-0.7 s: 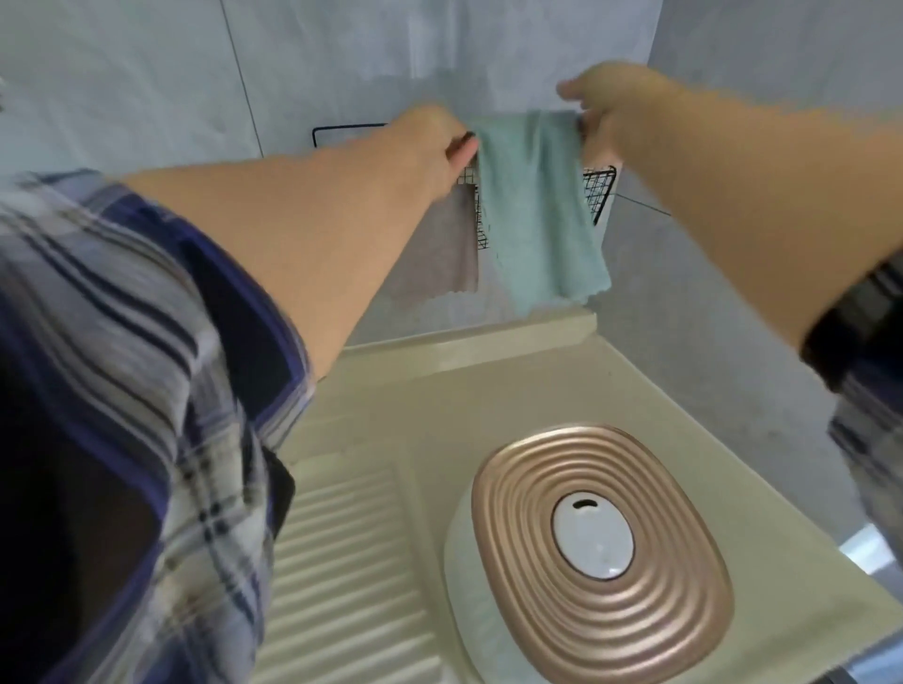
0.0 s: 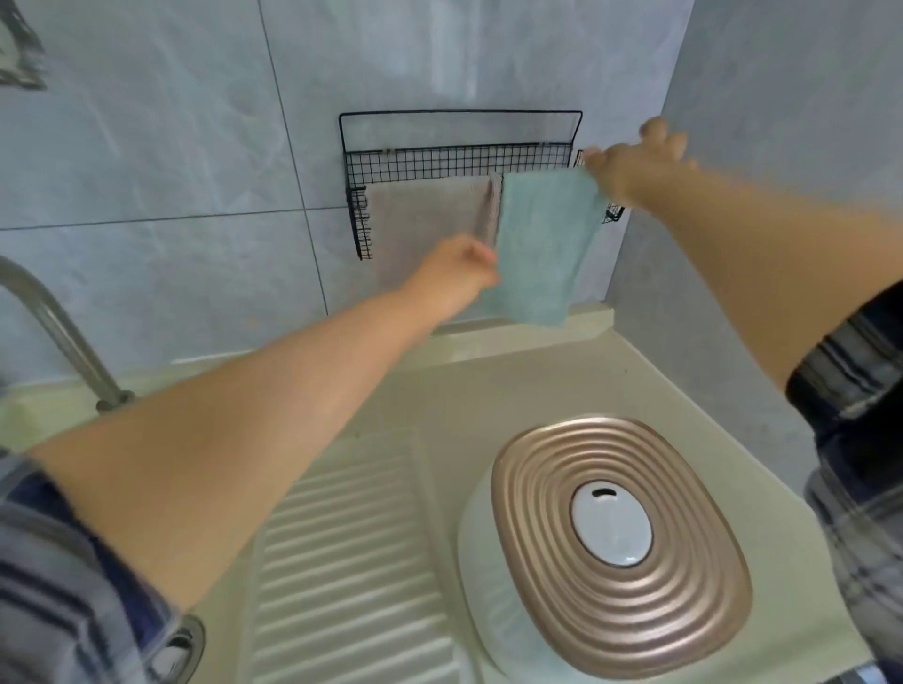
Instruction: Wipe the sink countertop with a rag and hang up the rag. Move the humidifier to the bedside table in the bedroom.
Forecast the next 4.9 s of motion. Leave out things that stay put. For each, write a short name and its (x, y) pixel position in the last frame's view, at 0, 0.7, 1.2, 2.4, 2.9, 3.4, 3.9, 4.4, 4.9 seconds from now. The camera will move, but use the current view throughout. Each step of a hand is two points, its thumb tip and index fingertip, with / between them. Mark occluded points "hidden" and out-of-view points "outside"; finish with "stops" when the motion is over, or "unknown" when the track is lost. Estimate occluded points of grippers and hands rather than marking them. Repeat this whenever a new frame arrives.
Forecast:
white humidifier with ribbed bronze lid: (600, 550) (595, 548) (600, 545) outside hidden hidden hidden hidden hidden
left hand: (491, 278)/(497, 263) (464, 482)/(471, 487) (478, 558)/(480, 542) outside unknown
right hand: (595, 150)/(607, 158) (652, 456)/(626, 464) (669, 534)/(628, 521) outside unknown

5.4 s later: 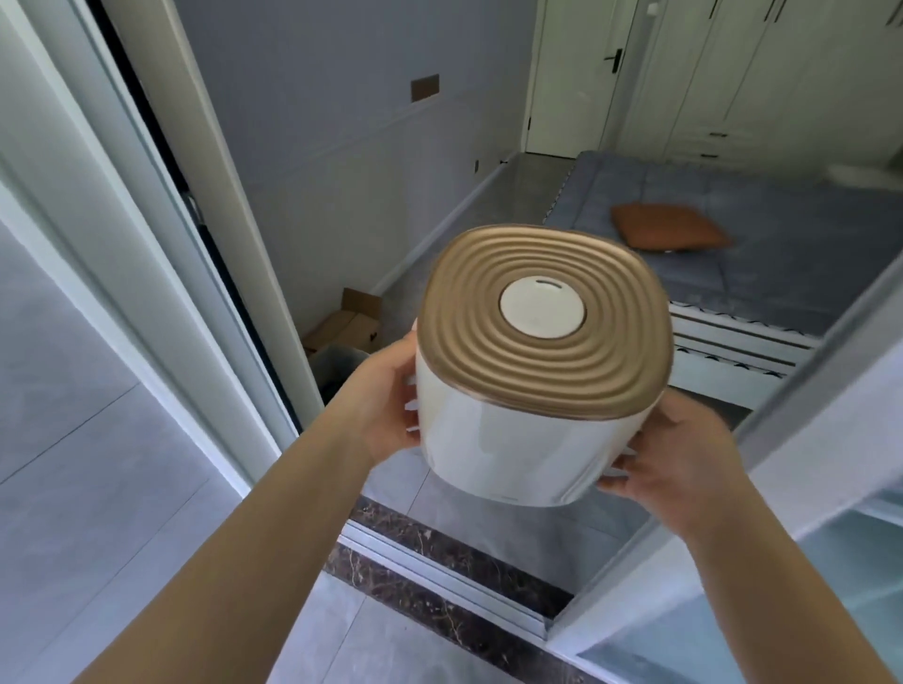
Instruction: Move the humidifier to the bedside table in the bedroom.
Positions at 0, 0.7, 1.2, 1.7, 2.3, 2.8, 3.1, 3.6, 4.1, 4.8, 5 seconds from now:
white humidifier with ribbed bronze lid: (538, 361) (580, 227) (704, 206) (849, 216) outside outside outside outside outside outside outside
left hand: (432, 343)/(454, 365) (516, 204)/(525, 223) (652, 180)/(658, 205) (805, 184)/(805, 211) outside outside outside outside outside outside outside
right hand: (629, 381)/(603, 402) (632, 244)/(612, 257) (753, 225)/(724, 228) (900, 235)/(868, 234) outside outside outside outside outside outside outside

